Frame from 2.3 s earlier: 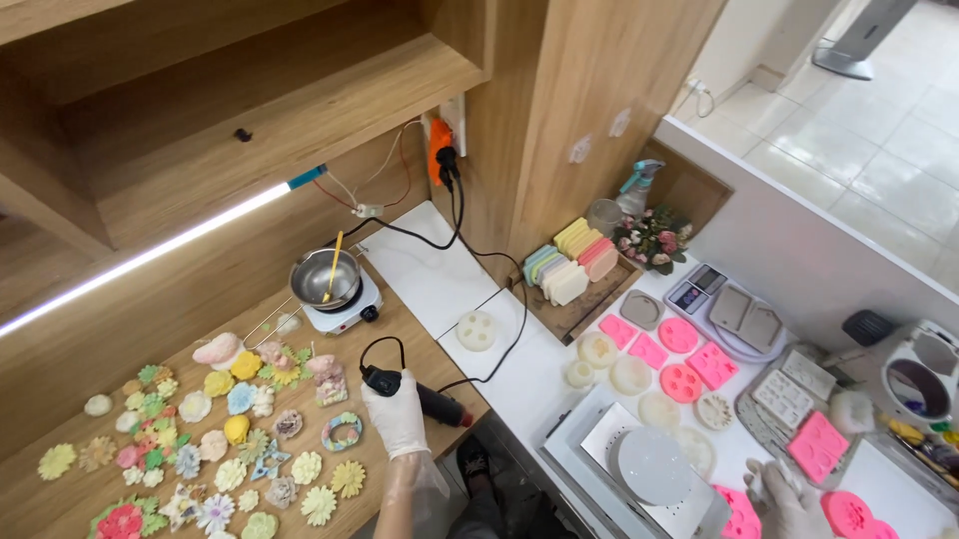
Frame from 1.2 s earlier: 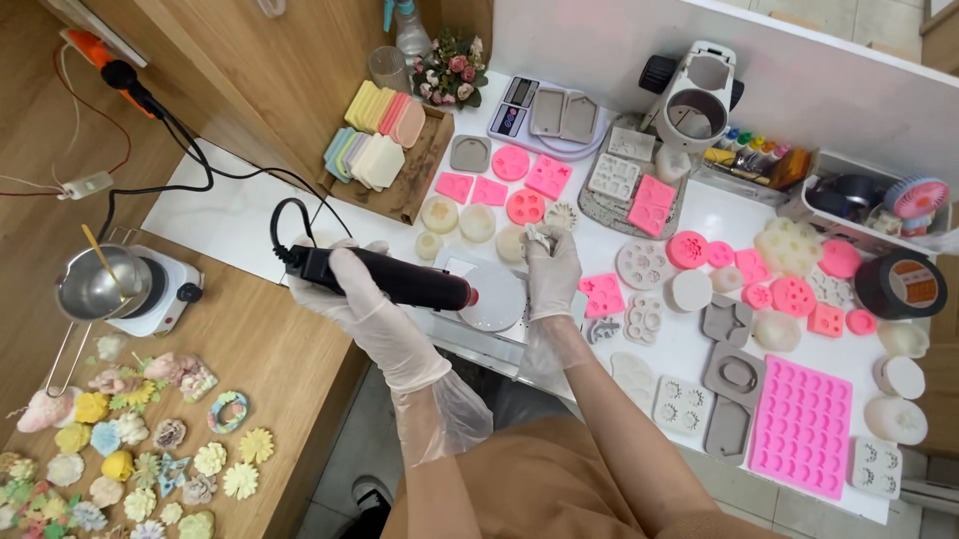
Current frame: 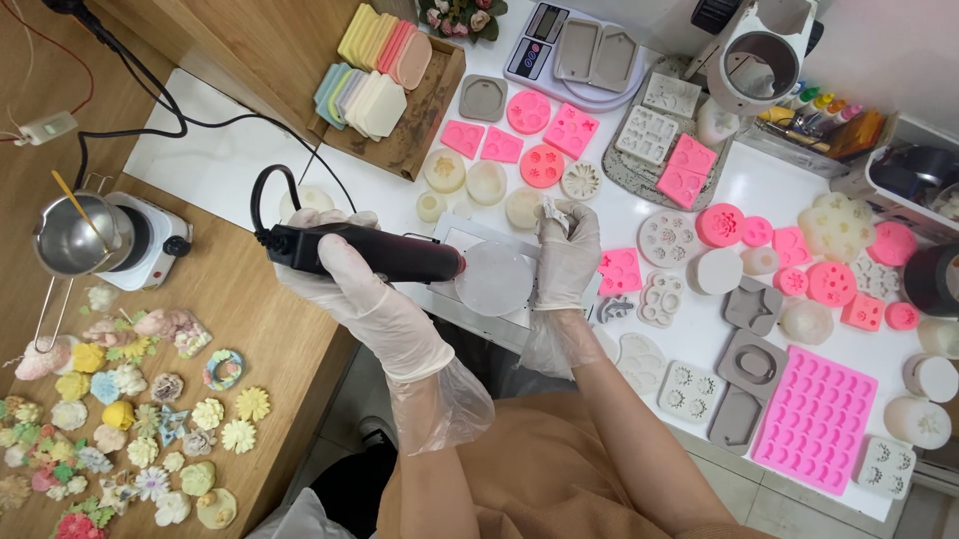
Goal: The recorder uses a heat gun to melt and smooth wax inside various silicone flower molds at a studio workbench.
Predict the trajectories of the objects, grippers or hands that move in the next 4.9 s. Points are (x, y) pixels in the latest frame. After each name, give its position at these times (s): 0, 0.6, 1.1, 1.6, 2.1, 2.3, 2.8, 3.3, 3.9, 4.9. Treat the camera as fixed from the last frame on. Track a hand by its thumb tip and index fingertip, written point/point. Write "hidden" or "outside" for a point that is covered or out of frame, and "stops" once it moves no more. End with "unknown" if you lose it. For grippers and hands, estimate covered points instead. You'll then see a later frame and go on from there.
black heat gun with red nozzle: (367, 255) (361, 266) (360, 278) (367, 284) (358, 302) (353, 303) (355, 307) (370, 305) (392, 298) (443, 289)
crumpled white tissue: (559, 217) (561, 214) (564, 256) stops
left hand: (326, 243)/(303, 217) (320, 258)/(306, 234) (307, 273)/(295, 251) (318, 276)/(306, 254) (299, 290)/(292, 264) (298, 288)/(287, 264) (297, 285)/(291, 264) (312, 280)/(309, 258) (352, 274)/(336, 249) (425, 269)/(399, 239)
right hand: (546, 207)/(555, 206) (553, 209)/(562, 205) (559, 248)/(562, 248) (553, 259)/(557, 256) (553, 258)/(558, 255) (553, 257)/(559, 255) (551, 258)/(555, 259) (552, 258)/(557, 257) (555, 257)/(559, 255) (561, 257)/(561, 254)

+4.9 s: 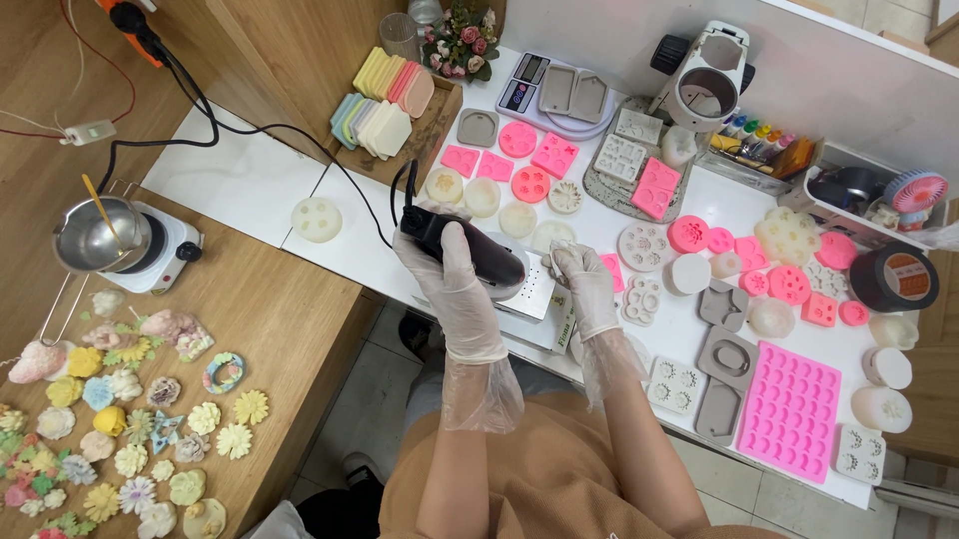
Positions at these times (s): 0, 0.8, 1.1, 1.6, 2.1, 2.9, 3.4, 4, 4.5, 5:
black heat gun with red nozzle: (465, 250) (464, 248) (464, 248) (466, 247) (466, 237) (458, 217) (457, 207) (405, 241) (391, 247) (363, 256)
crumpled white tissue: (559, 255) (557, 253) (557, 253) (558, 254) (558, 256) (557, 257) (558, 255) (553, 252) (515, 268) (501, 282)
left hand: (451, 229)/(427, 208) (448, 227)/(426, 209) (448, 227)/(424, 208) (450, 226)/(428, 208) (449, 210)/(430, 197) (441, 188)/(421, 177) (440, 178)/(421, 170) (361, 221)/(353, 210) (347, 231)/(338, 218) (308, 245)/(302, 231)
right hand: (558, 250)/(557, 250) (559, 250)/(557, 249) (560, 249)/(558, 249) (560, 251)/(557, 250) (560, 251)/(557, 249) (559, 252)/(556, 249) (559, 252)/(556, 250) (544, 257)/(546, 250) (511, 269)/(519, 270) (495, 289)/(499, 278)

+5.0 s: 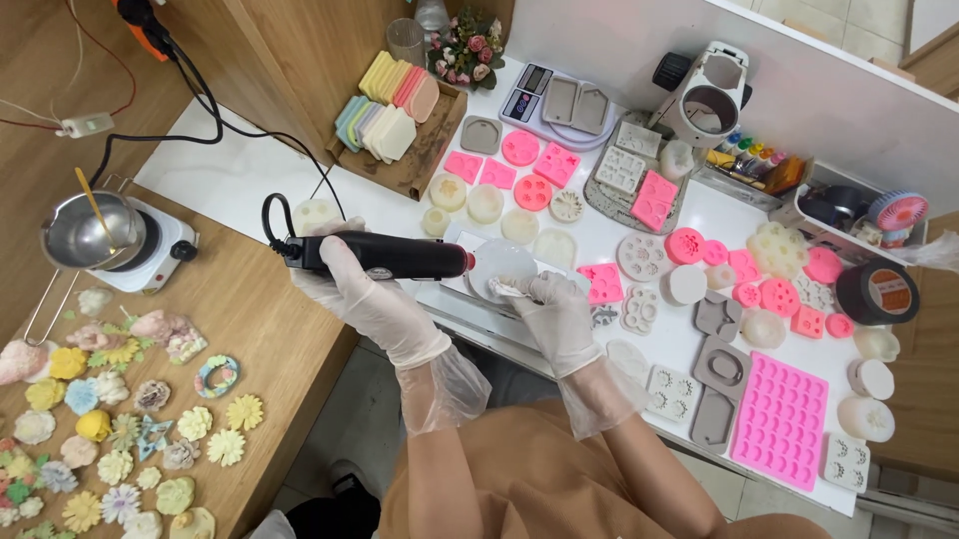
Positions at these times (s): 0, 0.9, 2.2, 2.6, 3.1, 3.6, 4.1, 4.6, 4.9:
black heat gun with red nozzle: (382, 258) (369, 261) (358, 276) (342, 289) (293, 311) (293, 308) (291, 317) stops
crumpled white tissue: (509, 287) (504, 236) (521, 244) (510, 245) (487, 264) (493, 281) (521, 289) (514, 247) (559, 220)
left hand: (329, 245)/(321, 231) (308, 254)/(302, 238) (277, 271)/(285, 257) (260, 275)/(270, 280) (227, 344)/(245, 335) (242, 383)/(258, 349) (281, 350)/(291, 358) (518, 308)/(464, 255) (541, 295)/(493, 225)
right hand: (503, 295)/(507, 284) (497, 248)/(507, 241) (515, 249)/(524, 244) (510, 249)/(515, 242) (492, 273)/(484, 262) (501, 287)/(496, 280) (521, 291)/(520, 282) (514, 257)/(514, 246) (555, 230)/(558, 230)

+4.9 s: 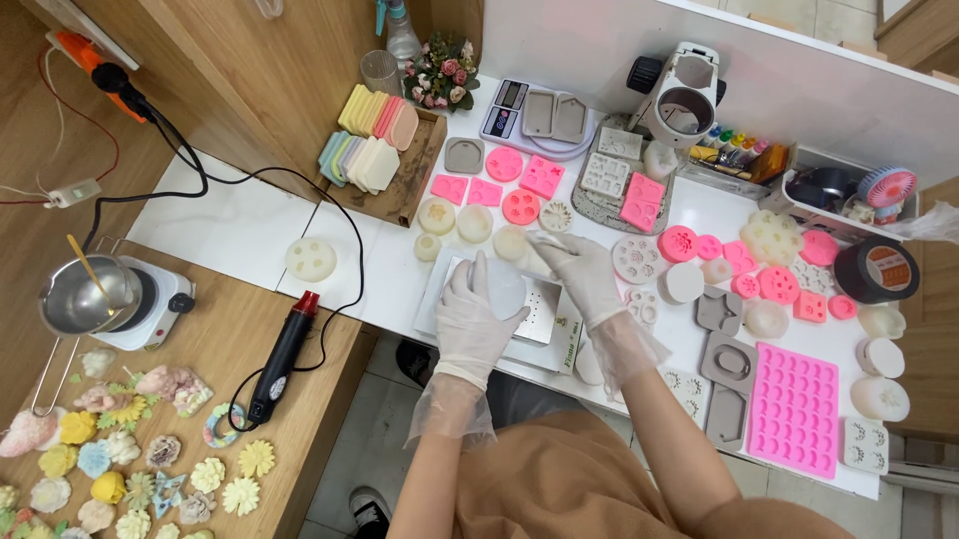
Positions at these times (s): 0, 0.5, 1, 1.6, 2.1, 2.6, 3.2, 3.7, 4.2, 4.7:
black heat gun with red nozzle: (282, 358) (282, 358) (282, 358) (282, 358) (282, 358) (282, 358) (295, 352) (262, 360) (304, 322) (342, 312)
round grey silicone flower mold: (493, 287) (416, 280) (384, 306) (375, 329) (420, 355) (460, 330) (523, 298) (509, 310) (507, 310) (499, 313)
crumpled white tissue: (539, 238) (582, 272) (523, 279) (469, 306) (517, 331) (520, 332) hidden hidden hidden hidden
left hand: (529, 314)/(474, 250) (355, 290)/(426, 248) (321, 326)/(402, 272) (399, 353)/(322, 300) (486, 363)/(334, 340) (480, 357)/(368, 333) (275, 405)/(299, 387) (218, 387)/(257, 389) (183, 335)/(255, 297) (259, 320)/(292, 286)
right hand: (536, 249)/(539, 247) (585, 281)/(573, 273) (531, 290)/(518, 284) (503, 303)/(479, 295) (504, 350)/(495, 315) (477, 360)/(486, 312) (525, 323)/(537, 279) (513, 337)/(517, 287) (506, 339)/(507, 289) (504, 345)/(494, 294)

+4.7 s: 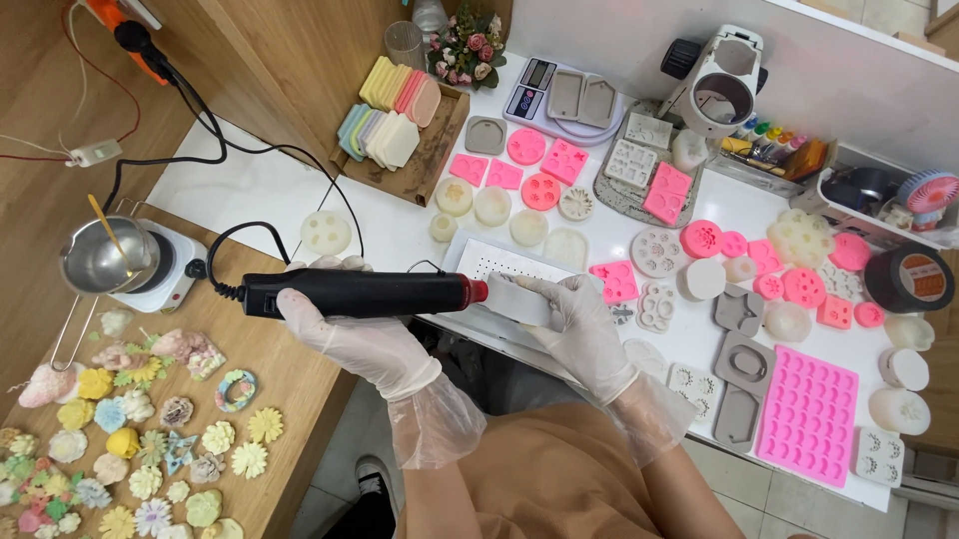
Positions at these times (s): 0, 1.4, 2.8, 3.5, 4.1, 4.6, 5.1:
black heat gun with red nozzle: (360, 293) (367, 299) (373, 301) (375, 301) (375, 304) (377, 303) (388, 299)
left hand: (275, 299)/(310, 264) (287, 314)/(323, 276) (295, 313)/(327, 276) (296, 318)/(341, 273) (300, 314)/(326, 273) (298, 317)/(328, 274) (304, 322)/(354, 276)
right hand: (524, 333)/(516, 279) (514, 329)/(514, 280) (511, 333)/(511, 284) (515, 330)/(509, 281) (514, 334)/(516, 282) (517, 325)/(520, 275) (522, 309)/(531, 273)

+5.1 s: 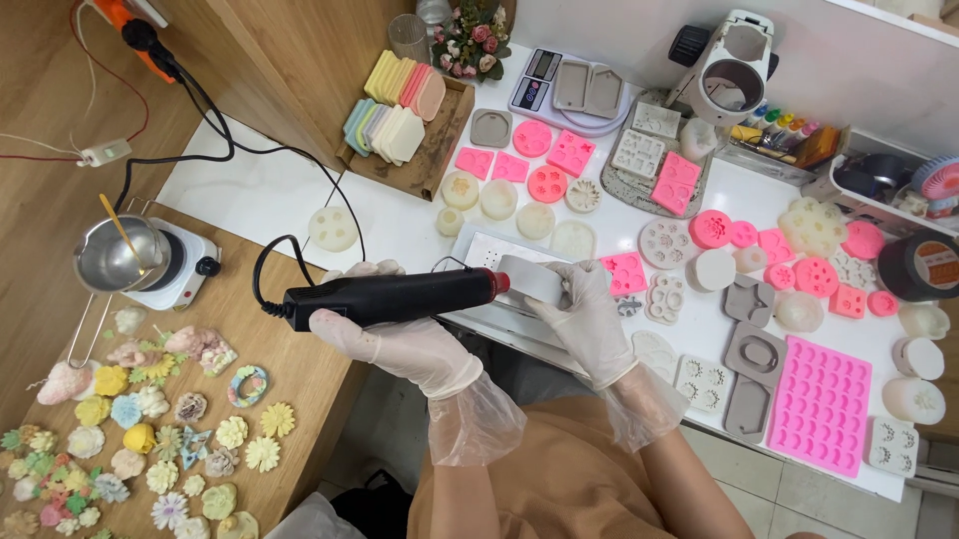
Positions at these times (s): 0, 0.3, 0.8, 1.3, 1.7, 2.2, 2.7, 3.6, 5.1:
black heat gun with red nozzle: (394, 296) (395, 282) (418, 260) (429, 259) (429, 262) (413, 273) (407, 273) (422, 267) (430, 271)
round grey silicone flower mold: (529, 281) (524, 278) (531, 278) (539, 276) (539, 278) (538, 281) (541, 281) (551, 288) (548, 286)
crumpled white tissue: hidden (559, 286) (567, 286) (577, 287) (583, 289) (582, 296) (584, 298) (594, 302) (600, 282)
left hand: (311, 321)/(361, 274) (306, 305)/(344, 261) (340, 275)/(378, 234) (353, 271)/(384, 232) (353, 275)/(391, 235) (334, 287)/(375, 247) (330, 287)/(372, 247) (346, 276)/(384, 239) (359, 276)/(395, 243)
right hand: (530, 305)/(539, 269) (523, 302)/(535, 264) (525, 311)/(542, 255) (533, 315)/(555, 249) (544, 316)/(564, 252) (544, 313)/(559, 274) (545, 314)/(560, 268) (557, 318)/(572, 283) (597, 286)/(597, 275)

